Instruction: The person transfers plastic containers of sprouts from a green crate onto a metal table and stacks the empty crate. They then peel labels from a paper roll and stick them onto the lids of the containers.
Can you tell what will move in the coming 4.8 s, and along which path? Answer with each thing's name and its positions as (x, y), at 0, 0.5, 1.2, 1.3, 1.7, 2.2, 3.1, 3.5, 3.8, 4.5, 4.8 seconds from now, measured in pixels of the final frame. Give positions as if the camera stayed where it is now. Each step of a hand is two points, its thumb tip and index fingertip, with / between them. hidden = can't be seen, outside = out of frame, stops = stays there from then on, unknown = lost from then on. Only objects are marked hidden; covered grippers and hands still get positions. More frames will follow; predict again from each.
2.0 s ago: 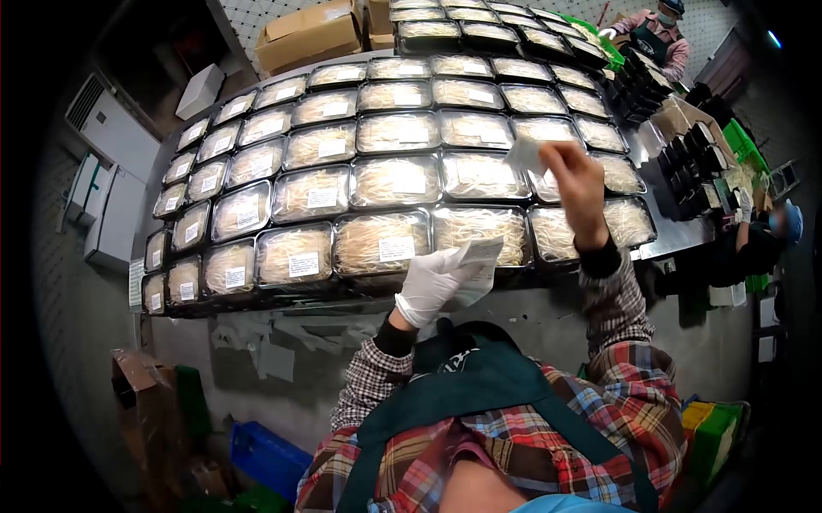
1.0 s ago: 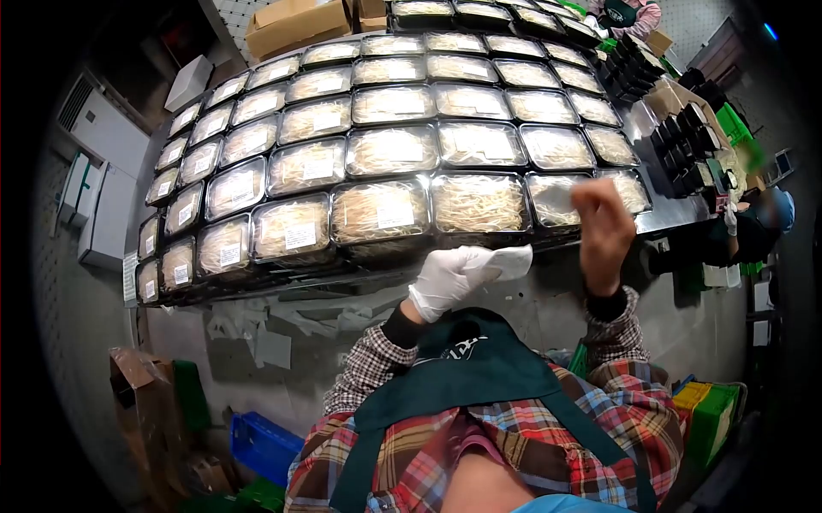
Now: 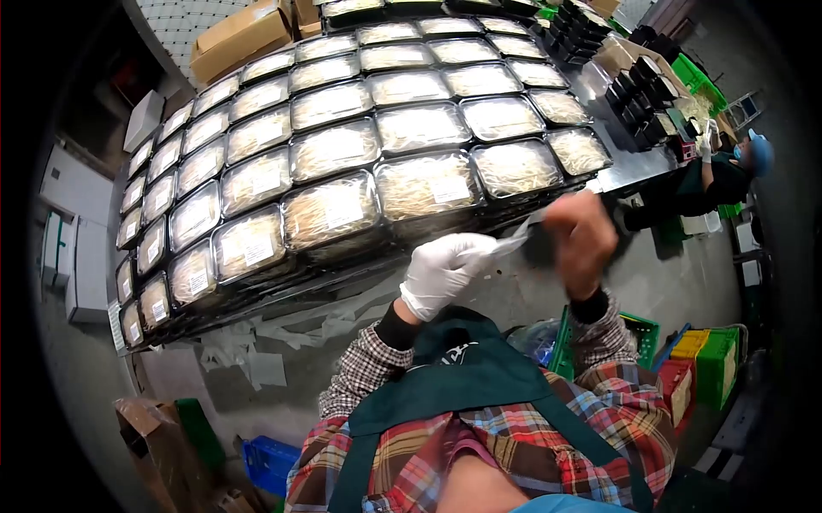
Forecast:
white label backing strip: (509, 244) (498, 209) (516, 191) (505, 192) (503, 166) (512, 165) (490, 149) (464, 142) (467, 130) (483, 127) (462, 135)
white printed label: (534, 223) (536, 173) stops
white printed label: hidden hidden hidden hidden (506, 149) (516, 54) (499, 81) stops
white printed label: hidden hidden hidden hidden hidden hidden (501, 21) (479, 52) stops
white printed label: hidden hidden hidden hidden hidden hidden hidden hidden (467, 95) (462, 19) (462, 25)
left hand: (490, 257)/(488, 244) (490, 210)/(487, 203) (500, 201)/(494, 196) (486, 201)/(481, 195) (498, 174)/(486, 145) (501, 153)/(495, 142) (498, 150)/(488, 142) (476, 153)/(468, 144) (473, 149)/(462, 139) (491, 125)/(480, 119) (465, 131)/(458, 132)
right hand: (551, 208)/(552, 209) (553, 166)/(556, 147) (520, 109)/(526, 106) (522, 117)/(526, 101) (523, 142)/(518, 137) (528, 42)/(525, 44) (516, 17)/(510, 19) (487, 48)/(486, 36) (492, 91)/(473, 82) (465, 10)/(469, 12) (473, 20)/(471, 12)

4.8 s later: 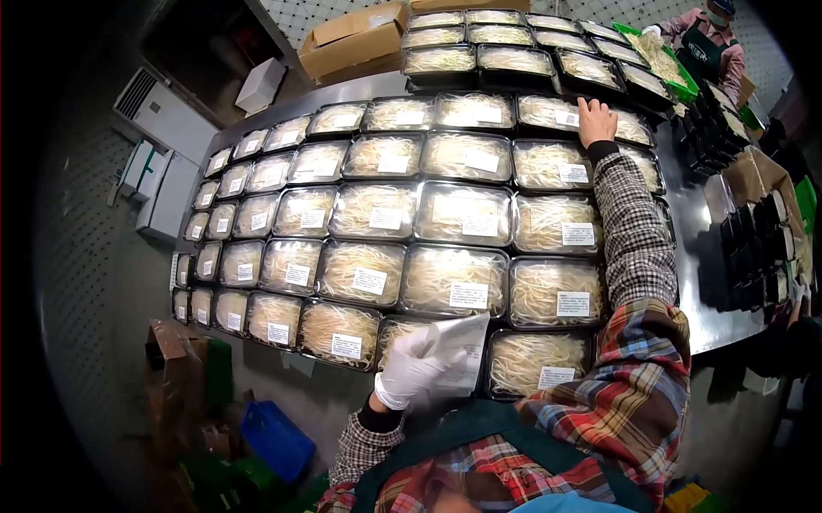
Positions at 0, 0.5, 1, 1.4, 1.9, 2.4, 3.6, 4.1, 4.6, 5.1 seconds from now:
white label backing strip: (457, 351) (494, 362) (523, 350) (512, 346) (535, 376) (530, 369) (564, 384) (563, 401) (567, 426) (557, 417)
white printed label: hidden (499, 322) (642, 128) (641, 136) stops
white printed label: hidden hidden hidden hidden (541, 333) (636, 170) (662, 197) stops
white printed label: hidden hidden hidden hidden hidden hidden (653, 229) (669, 252) stops
white printed label: hidden hidden hidden hidden hidden hidden hidden (579, 398) (666, 302) (671, 323)
left hand: (461, 351)/(458, 342) (494, 334)/(483, 309) (522, 353)/(525, 332) (512, 346)/(512, 325) (529, 348)/(524, 332) (521, 384)/(526, 364) (545, 399)/(549, 379) (556, 412)/(564, 361) (561, 430)/(572, 416) (556, 416)/(564, 401)
right hand: (582, 114)/(582, 102) (519, 327)/(519, 316) (645, 121)/(650, 122) (651, 137)/(657, 124) (569, 342)/(566, 330) (644, 170)/(651, 166) (653, 229)/(665, 220) (574, 394)/(577, 376) (673, 291)/(677, 287) (586, 418)/(592, 389)

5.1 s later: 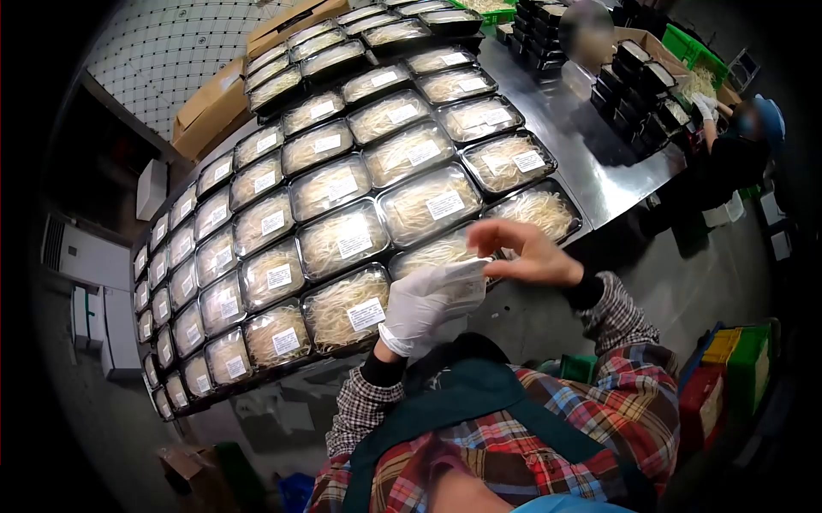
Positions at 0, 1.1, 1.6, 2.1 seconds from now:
white label backing strip: (461, 285) (494, 297) (476, 306) (468, 309)
white printed label: (471, 268) (602, 216) (558, 220) (553, 221)
left hand: (460, 285)/(462, 271) (482, 298)/(480, 290) (472, 322)/(477, 306) (466, 326)/(467, 307)
right hand: (487, 270)/(470, 239) (626, 208)/(620, 203) (548, 219)/(581, 193) (564, 216)/(577, 205)

